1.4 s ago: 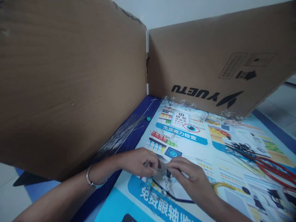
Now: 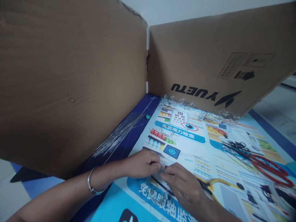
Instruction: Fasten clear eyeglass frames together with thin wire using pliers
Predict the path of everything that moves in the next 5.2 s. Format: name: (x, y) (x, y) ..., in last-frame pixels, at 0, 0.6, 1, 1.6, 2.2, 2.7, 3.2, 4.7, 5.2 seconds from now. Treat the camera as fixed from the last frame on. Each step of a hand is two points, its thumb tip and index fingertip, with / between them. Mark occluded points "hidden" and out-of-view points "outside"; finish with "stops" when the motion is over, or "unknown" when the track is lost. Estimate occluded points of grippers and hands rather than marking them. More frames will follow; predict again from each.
clear plastic and thin wire assembly: (156, 188) (159, 189) (159, 190) (162, 189) (163, 191) (164, 191) (165, 188) (162, 184) (159, 188)
yellow-handled pliers: (208, 185) (208, 185) (208, 185) (208, 185) (208, 185) (208, 185) (208, 185) (214, 183) (183, 186)
left hand: (159, 166)/(152, 170) (157, 168)/(158, 173) (159, 171)/(159, 174) (159, 169)/(161, 174) (162, 176)/(163, 178) (164, 173)/(161, 180) (166, 169)/(160, 174) (164, 163)/(163, 169) (165, 164)/(164, 169)
right hand: (170, 180)/(159, 177) (168, 172)/(162, 171) (167, 172)/(162, 171) (169, 168)/(166, 171) (173, 170)/(166, 168) (173, 171)/(169, 170) (174, 169)/(170, 167) (214, 188)/(210, 180) (179, 191)/(180, 189)

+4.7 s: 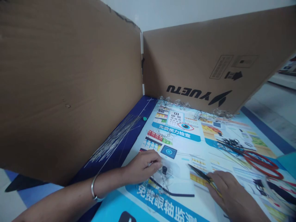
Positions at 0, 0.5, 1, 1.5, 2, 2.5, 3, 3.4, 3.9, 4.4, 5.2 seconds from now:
yellow-handled pliers: (210, 180) (178, 184) (176, 184) (176, 183) (177, 178) (176, 178) stops
left hand: (160, 163)/(160, 169) (161, 164)/(160, 169) (159, 166)/(160, 172) (156, 164)/(160, 169) (158, 164)/(160, 168) (157, 164)/(159, 168) (157, 165)/(159, 169) (155, 166)/(161, 170) (155, 164)/(161, 168) (155, 166)/(160, 170) (158, 167)/(160, 172)
right hand: (210, 185)/(206, 178) (175, 190)/(176, 187) (175, 189)/(176, 186) (175, 188)/(177, 188) (179, 180)/(173, 175) (181, 181)/(174, 176) (178, 182)/(172, 175) (179, 180)/(172, 176) (178, 182)/(172, 172) (177, 183)/(171, 174) (174, 183)/(170, 172)

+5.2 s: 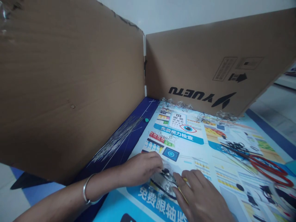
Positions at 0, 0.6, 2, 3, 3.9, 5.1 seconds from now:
left hand: (160, 169)/(162, 174) (159, 165)/(161, 171) (160, 165)/(159, 171) (157, 163)/(156, 170) (156, 164)/(157, 169) (153, 169)/(157, 174)
right hand: (176, 187)/(172, 175) (176, 186)/(172, 175) (176, 188)/(173, 179) (175, 188)/(172, 177) (177, 189)/(173, 177) (177, 188)/(174, 184)

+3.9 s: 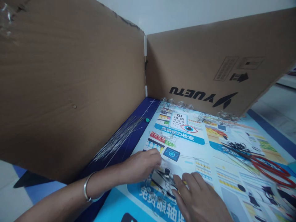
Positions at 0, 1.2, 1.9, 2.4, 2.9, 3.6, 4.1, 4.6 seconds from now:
clear plastic and thin wire assembly: (156, 187) (157, 191) (157, 189) (155, 189) (157, 189) (158, 192) (158, 194) (157, 196)
yellow-handled pliers: (175, 184) (175, 185) (176, 185) (175, 185) (176, 184) (184, 188) (177, 178) (172, 179)
left hand: (156, 164)/(158, 169) (154, 169)/(158, 174) (157, 170)/(159, 173) (155, 169)/(153, 173) (152, 170)/(151, 176) (151, 174)/(149, 177) unknown
right hand: (178, 189)/(174, 177) (177, 188)/(175, 184) (177, 188)/(174, 181) (177, 188)/(173, 179) (177, 187)/(174, 176) (188, 191)/(184, 184) (180, 183)/(176, 175) (176, 182)/(172, 177)

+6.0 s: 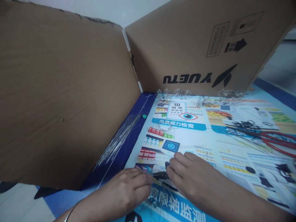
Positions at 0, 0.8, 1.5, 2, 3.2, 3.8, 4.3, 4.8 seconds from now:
yellow-handled pliers: (168, 175) (168, 175) (168, 175) (168, 176) (169, 175) (169, 174) (181, 169) (193, 173)
left hand: (147, 189)/(154, 191) (147, 189)/(154, 192) (147, 187)/(152, 188) (147, 188)/(153, 190) (146, 185)/(150, 188) (143, 184)/(149, 187) (143, 181)/(146, 186) (145, 182)/(147, 188)
right hand: (171, 178)/(171, 176) (171, 177)/(173, 176) (170, 176)/(170, 174) (171, 177)/(171, 176) (173, 176)/(171, 175) (172, 176)/(171, 173) (184, 175)/(181, 169) (196, 178)/(190, 170)

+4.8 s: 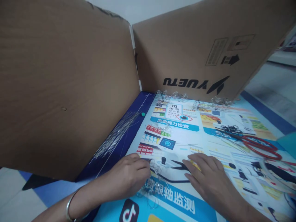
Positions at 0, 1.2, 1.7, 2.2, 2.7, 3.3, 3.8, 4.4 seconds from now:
clear plastic and thin wire assembly: (152, 184) (154, 185) (152, 186) (153, 188) (154, 189) (154, 190) (153, 191) (154, 192)
left hand: (146, 172)/(146, 178) (146, 174)/(151, 183) (149, 177)/(149, 180) (151, 175)/(147, 181) (150, 175)/(149, 181) (151, 177)/(152, 180) (152, 176)/(151, 180) (152, 177)/(149, 183)
right hand: (190, 171)/(184, 164) (167, 196)/(161, 190) (170, 192)/(165, 193) (166, 195)/(169, 200) (166, 193)/(169, 199) (166, 197)/(169, 202) stops

